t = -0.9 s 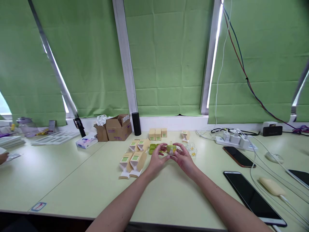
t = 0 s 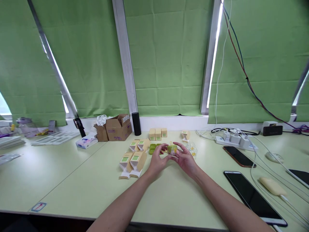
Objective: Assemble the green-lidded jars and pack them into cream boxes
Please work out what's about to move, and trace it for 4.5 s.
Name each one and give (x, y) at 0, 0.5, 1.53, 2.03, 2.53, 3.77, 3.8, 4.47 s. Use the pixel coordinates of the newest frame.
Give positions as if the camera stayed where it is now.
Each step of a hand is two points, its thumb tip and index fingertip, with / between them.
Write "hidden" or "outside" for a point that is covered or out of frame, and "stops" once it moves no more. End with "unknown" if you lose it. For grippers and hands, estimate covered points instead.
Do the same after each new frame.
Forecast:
green-lidded clear jar: (172, 150) (171, 150) (171, 159) (171, 162) stops
cream box with green label: (185, 135) (185, 135) (185, 135) (185, 135) (184, 135) (161, 140) (161, 140) (165, 147)
left hand: (171, 156)/(168, 146) (172, 156)/(168, 145) (173, 166)/(173, 156) (174, 168)/(173, 157) (170, 156)/(170, 153) (157, 140)/(163, 147) (158, 141)/(163, 147) (167, 152)/(163, 142)
right hand: (177, 151)/(175, 144) (172, 155)/(176, 143) (191, 142)/(189, 140) (185, 140)/(184, 143) (183, 138)/(185, 143) (174, 164)/(168, 165) (175, 164)/(168, 165) (183, 149)/(179, 148)

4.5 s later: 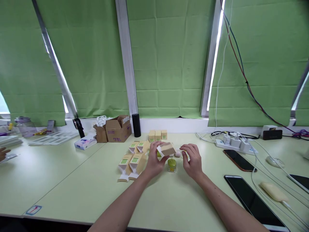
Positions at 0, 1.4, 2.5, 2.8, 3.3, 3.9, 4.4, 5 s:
cream box with green label: (167, 150) (163, 142) (170, 148) (170, 148) (170, 147) (170, 147) stops
left hand: (167, 155)/(164, 145) (162, 147)/(163, 142) (166, 149)/(163, 141) (166, 150)/(162, 140) (169, 152)/(164, 140) (168, 151)/(166, 142) (169, 151)/(166, 142) (171, 155)/(167, 141)
right hand: (184, 152)/(180, 150) (182, 154)/(178, 146) (178, 153)/(173, 149) (178, 153)/(173, 148) (183, 149)/(181, 143) (182, 151)/(182, 143) (176, 155)/(174, 145) (176, 153)/(174, 146)

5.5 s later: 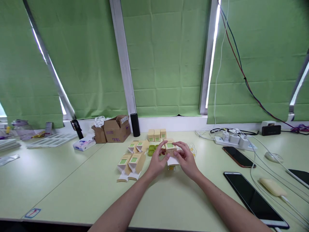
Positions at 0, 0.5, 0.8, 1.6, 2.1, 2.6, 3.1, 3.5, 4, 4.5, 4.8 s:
left hand: (170, 154)/(166, 141) (173, 163)/(167, 140) (175, 169)/(167, 140) (168, 154)/(165, 140) (169, 153)/(166, 141) (169, 151)/(166, 142) (171, 156)/(166, 142) (171, 154)/(166, 143) (171, 152)/(166, 144) (170, 153)/(165, 142) (169, 152)/(165, 141)

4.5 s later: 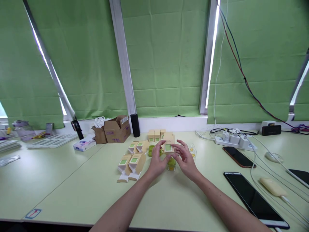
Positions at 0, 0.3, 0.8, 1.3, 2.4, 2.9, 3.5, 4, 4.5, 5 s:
green-lidded clear jar: (171, 164) (171, 164) (171, 164) (178, 159) (179, 158) (179, 158) (178, 144) (173, 150) (173, 154) (173, 158)
cream box with green label: (169, 144) (169, 143) (161, 145) (166, 156) (169, 160) (169, 160) (172, 164) (173, 165) stops
left hand: (170, 154)/(165, 142) (169, 152)/(165, 141) (162, 147)/(155, 142) (163, 156)/(162, 147) (165, 151)/(165, 150) (161, 158)/(164, 149) (163, 160)/(167, 152) stops
right hand: (174, 153)/(172, 146) (173, 155)/(170, 147) (173, 159)/(168, 154) (180, 162)/(178, 158) (181, 162)/(179, 157) (182, 163)/(178, 157) (180, 148)/(180, 141) (177, 153)/(174, 146) (177, 156)/(173, 151) (176, 162)/(174, 157)

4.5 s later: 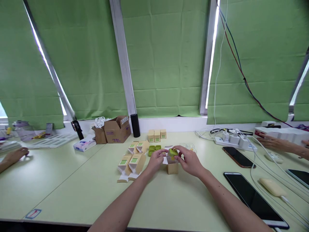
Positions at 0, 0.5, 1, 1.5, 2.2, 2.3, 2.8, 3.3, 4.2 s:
green-lidded clear jar: (173, 154) (173, 159) (172, 159) (172, 161) stops
left hand: (164, 161)/(169, 152) (164, 160)/(169, 153) (164, 160)/(169, 153) (165, 160)/(169, 153) (165, 160)/(169, 153) (165, 159)/(169, 153) (165, 156)/(169, 153) (167, 155)/(168, 152) (170, 159)/(167, 153)
right hand: (177, 156)/(173, 151) (176, 162)/(174, 157) (175, 155)/(173, 158) (173, 157)/(171, 160) (176, 154)/(173, 157) (178, 153)/(175, 154) stops

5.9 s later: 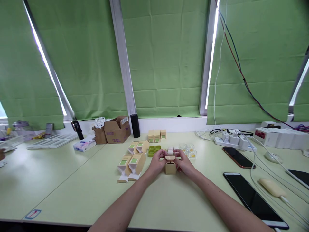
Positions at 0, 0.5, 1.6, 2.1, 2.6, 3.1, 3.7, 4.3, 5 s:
cream box with green label: (170, 166) (170, 167) (170, 167) (170, 166) (171, 166) (170, 164) (170, 163) (172, 163) (165, 138)
left hand: (170, 159)/(167, 156) (171, 159)/(167, 156) (169, 158)/(168, 156) (169, 160)/(168, 156) (169, 158)/(168, 154) (166, 155)/(166, 153) (162, 153)/(163, 153) (172, 167)/(176, 154) (166, 140)/(168, 133)
right hand: (171, 158)/(173, 153) (175, 157)/(173, 152) (176, 163)/(175, 165) (175, 164)/(175, 167) (179, 164)/(175, 158) (178, 164)/(172, 155) (180, 165)/(180, 165) stops

